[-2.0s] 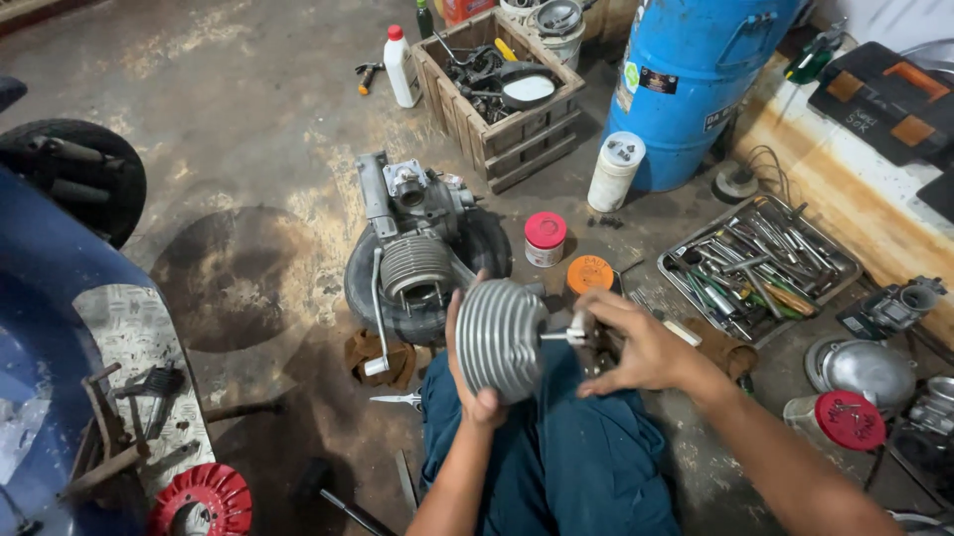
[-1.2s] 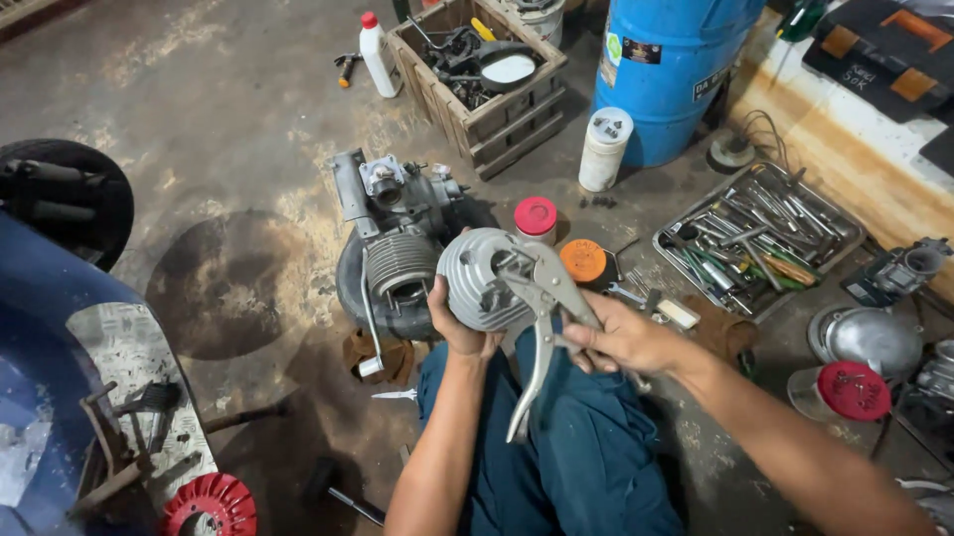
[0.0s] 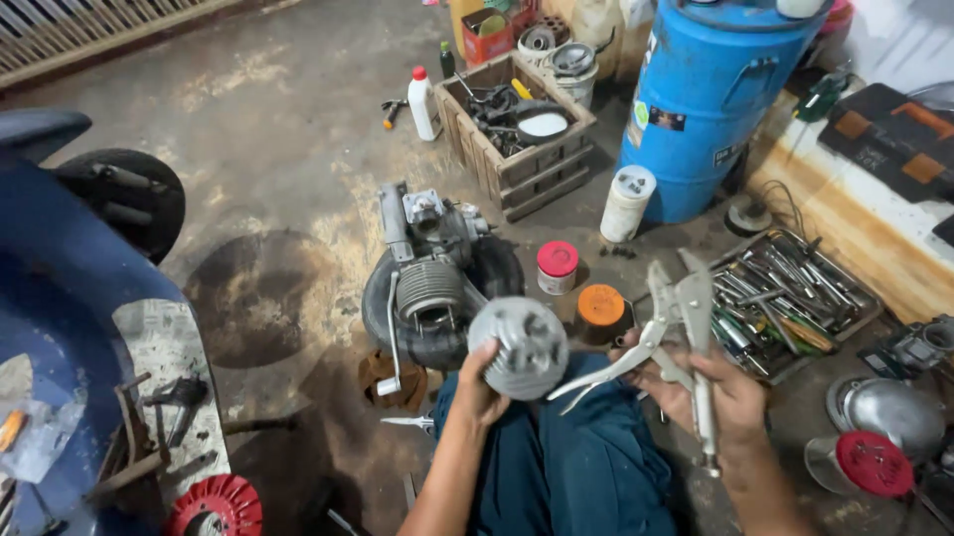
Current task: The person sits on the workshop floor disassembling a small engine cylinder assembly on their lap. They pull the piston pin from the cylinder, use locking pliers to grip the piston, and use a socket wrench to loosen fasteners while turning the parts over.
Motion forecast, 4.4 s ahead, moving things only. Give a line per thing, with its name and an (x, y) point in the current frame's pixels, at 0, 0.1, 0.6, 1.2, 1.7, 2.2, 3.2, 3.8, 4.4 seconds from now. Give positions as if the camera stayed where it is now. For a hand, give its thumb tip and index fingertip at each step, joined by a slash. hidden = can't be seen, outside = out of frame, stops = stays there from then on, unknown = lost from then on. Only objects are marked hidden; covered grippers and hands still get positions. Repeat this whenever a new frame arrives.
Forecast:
finned aluminum cylinder head: (519, 347) (528, 364) (513, 384) (486, 405) stops
steel locking pliers: (686, 331) (693, 322) (685, 310) (567, 307) (503, 304) (512, 305) (500, 330) (551, 351) (561, 349)
left hand: (489, 345)/(514, 321) (508, 359)/(516, 323) (516, 400)/(497, 327) (431, 320)/(482, 341) (441, 298)/(502, 294) (485, 288)/(501, 313) (501, 386)/(507, 300) (580, 390)/(587, 341) (590, 370)/(556, 317)
right hand: (696, 363)/(657, 307) (705, 359)/(661, 305) (699, 339)/(665, 327) (586, 310)/(546, 294) (514, 306)/(499, 304) (536, 300)/(510, 309) (609, 367)/(611, 348) (677, 382)/(660, 368) (646, 420)/(659, 337)

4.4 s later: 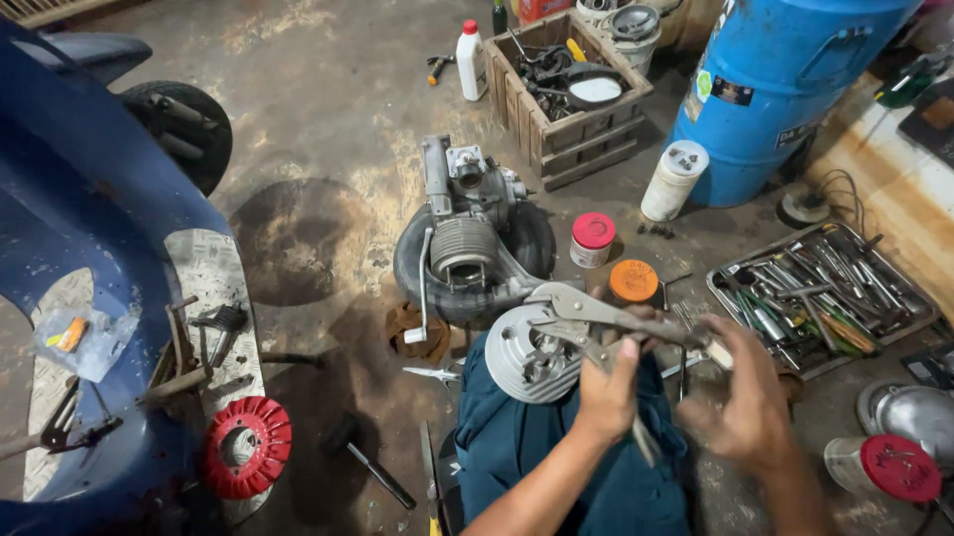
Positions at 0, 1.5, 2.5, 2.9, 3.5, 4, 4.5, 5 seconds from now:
finned aluminum cylinder head: (532, 354) (535, 346) (537, 347) (545, 361) (539, 359) (544, 358) (540, 361) (552, 352)
steel locking pliers: (604, 320) (610, 309) (610, 309) (612, 310) (632, 300) (628, 299) (628, 308) (602, 307)
left hand: (634, 343)/(600, 288) (556, 340)/(543, 301) (569, 352)/(545, 293) (603, 345)/(577, 279) (628, 344)/(592, 305) (629, 336)/(594, 299) (625, 336)/(592, 307) (538, 379)/(534, 283)
right hand: (684, 400)/(707, 318) (654, 340)/(620, 284) (650, 325)/(623, 277) (648, 328)/(623, 279) (670, 314)/(643, 259) (673, 277)/(666, 263) (643, 336)/(638, 266) (649, 316)/(636, 269)

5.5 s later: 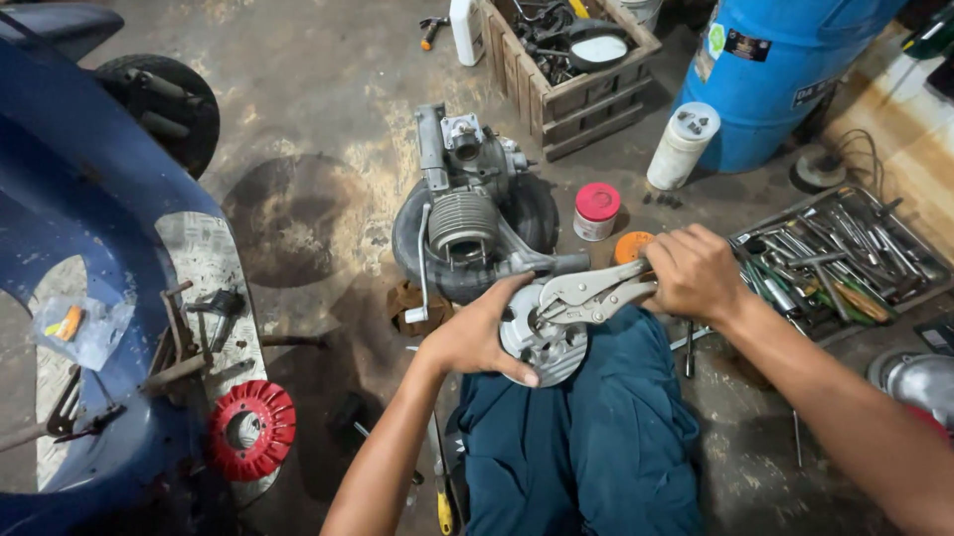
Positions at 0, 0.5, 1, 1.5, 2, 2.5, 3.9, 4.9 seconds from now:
finned aluminum cylinder head: (540, 337) (534, 332) (542, 311) (546, 278) (553, 261) (557, 272) (563, 267) (554, 253)
steel locking pliers: (604, 293) (608, 309) (627, 303) (636, 297) (643, 298) (641, 306) (637, 326) (613, 325)
left hand: (533, 385)/(533, 272) (519, 297)/(520, 278) (524, 279)/(521, 265) (521, 245)/(523, 249) (532, 253)/(523, 256) (552, 249)/(546, 259) (557, 250)/(549, 255) (515, 261)/(530, 254)
right hand: (637, 277)/(649, 257) (630, 314)/(634, 269) (662, 307)/(667, 280) (659, 311)/(676, 282) (632, 332)/(650, 284) (652, 323)/(649, 281) (632, 340)/(647, 304) (579, 352)/(613, 307)

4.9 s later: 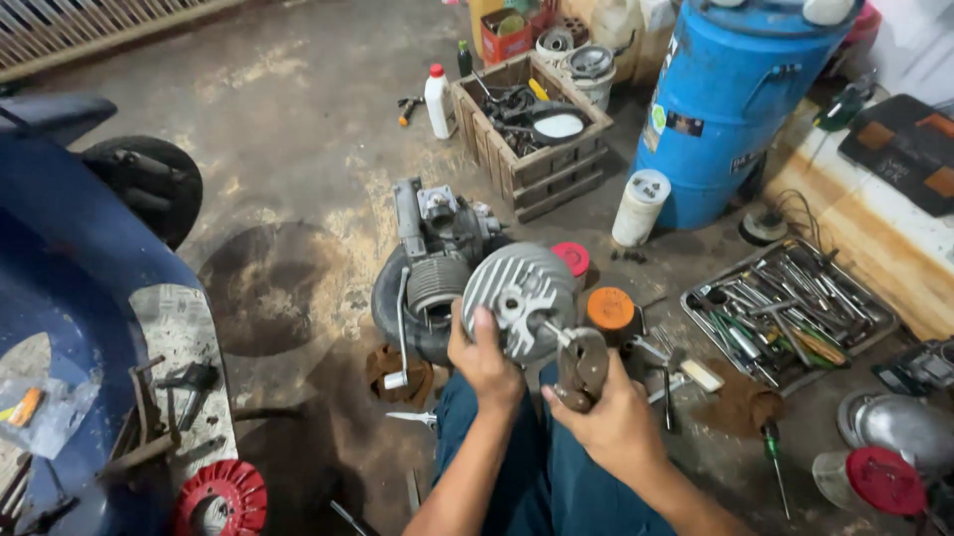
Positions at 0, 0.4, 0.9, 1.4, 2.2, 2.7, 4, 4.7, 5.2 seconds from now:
finned aluminum cylinder head: (520, 301) (541, 316) (534, 324) (541, 312) (533, 301) (536, 341) (546, 345) (548, 303) (543, 298)
steel locking pliers: (583, 366) (621, 352) (605, 373) (602, 361) (606, 341) (610, 362) (612, 374) (614, 351) (612, 344)
left hand: (484, 310)/(498, 302) (512, 283)/(519, 288) (502, 304)/(513, 299) (500, 300)/(514, 293) (507, 279)/(508, 277) (534, 293)/(525, 289) (541, 303)/(536, 300) (516, 311)/(508, 288) (522, 304)/(514, 288)
right hand: (552, 395)/(581, 349) (613, 387)/(628, 338) (594, 410)/(615, 367) (589, 401)/(605, 362) (587, 375)/(605, 337) (637, 353)/(618, 317) (623, 393)/(622, 355) (586, 374)/(608, 356) (600, 375)/(608, 347)

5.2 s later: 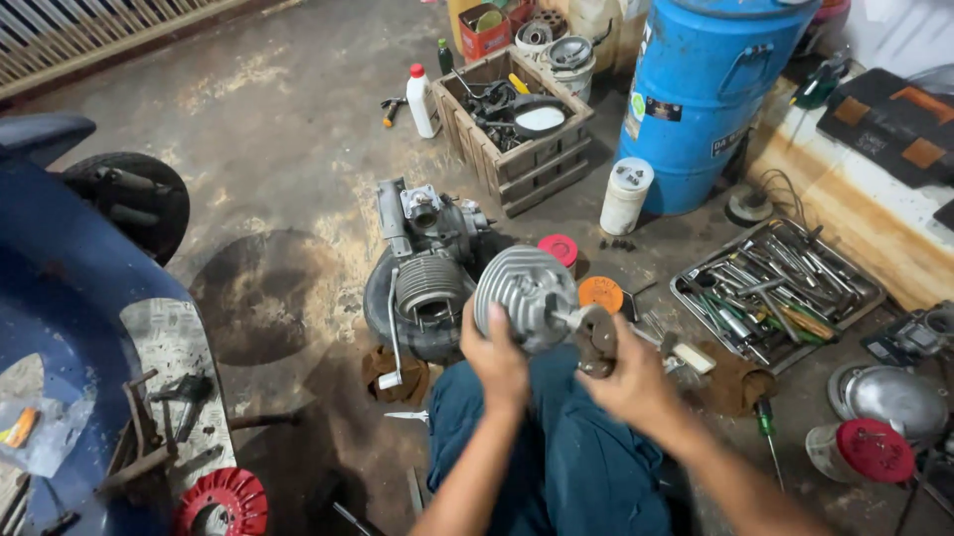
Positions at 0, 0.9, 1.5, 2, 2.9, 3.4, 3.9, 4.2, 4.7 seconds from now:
finned aluminum cylinder head: (525, 299) (538, 313) (536, 312) (539, 338) (533, 320) (533, 329) (527, 335) (522, 337) (518, 329)
steel locking pliers: (596, 341) (618, 346) (615, 347) (610, 345) (616, 322) (609, 315) (599, 328) (598, 323) (597, 337)
left hand: (504, 306)/(497, 291) (528, 289)/(521, 281) (519, 300)/(516, 292) (517, 290)/(518, 293) (513, 348)/(494, 304) (487, 337)/(500, 313) (513, 353)/(492, 313) (488, 346)/(486, 321) (507, 374)/(497, 336)
right hand: (587, 372)/(592, 345) (622, 355)/(621, 329) (612, 370)/(610, 329) (648, 344)/(609, 306) (632, 350)/(615, 303) (627, 345)/(611, 300) (621, 349)/(601, 302) (619, 351)/(601, 304) (612, 360)/(610, 311)

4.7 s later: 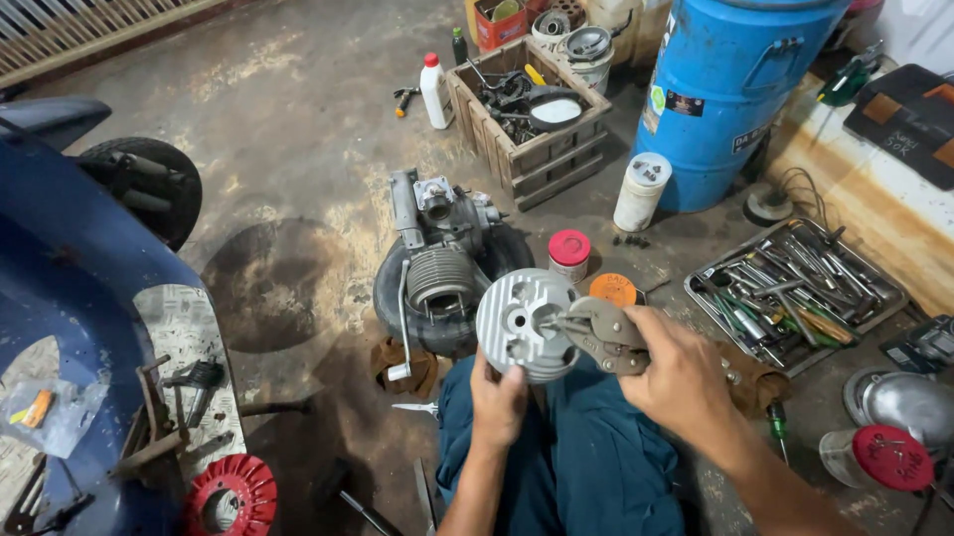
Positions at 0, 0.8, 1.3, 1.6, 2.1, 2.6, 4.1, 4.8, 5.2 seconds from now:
finned aluminum cylinder head: (529, 325) (543, 352) (540, 353) (543, 351) (545, 358) (551, 372) (541, 350) (538, 362) (538, 349)
left hand: (518, 369)/(507, 330) (499, 351)/(505, 327) (502, 353)/(507, 316) (516, 367)/(505, 331) (519, 359)/(507, 322) (517, 363)/(516, 325) (521, 375)/(505, 330) (515, 358)/(512, 333) (519, 375)/(507, 338)
right hand: (626, 358)/(625, 308) (650, 353)/(614, 310) (637, 349)/(604, 301) (642, 348)/(606, 297) (643, 346)/(602, 297) (651, 342)/(589, 304) (649, 335)/(606, 279) (642, 334)/(585, 298) (653, 331)/(598, 295)

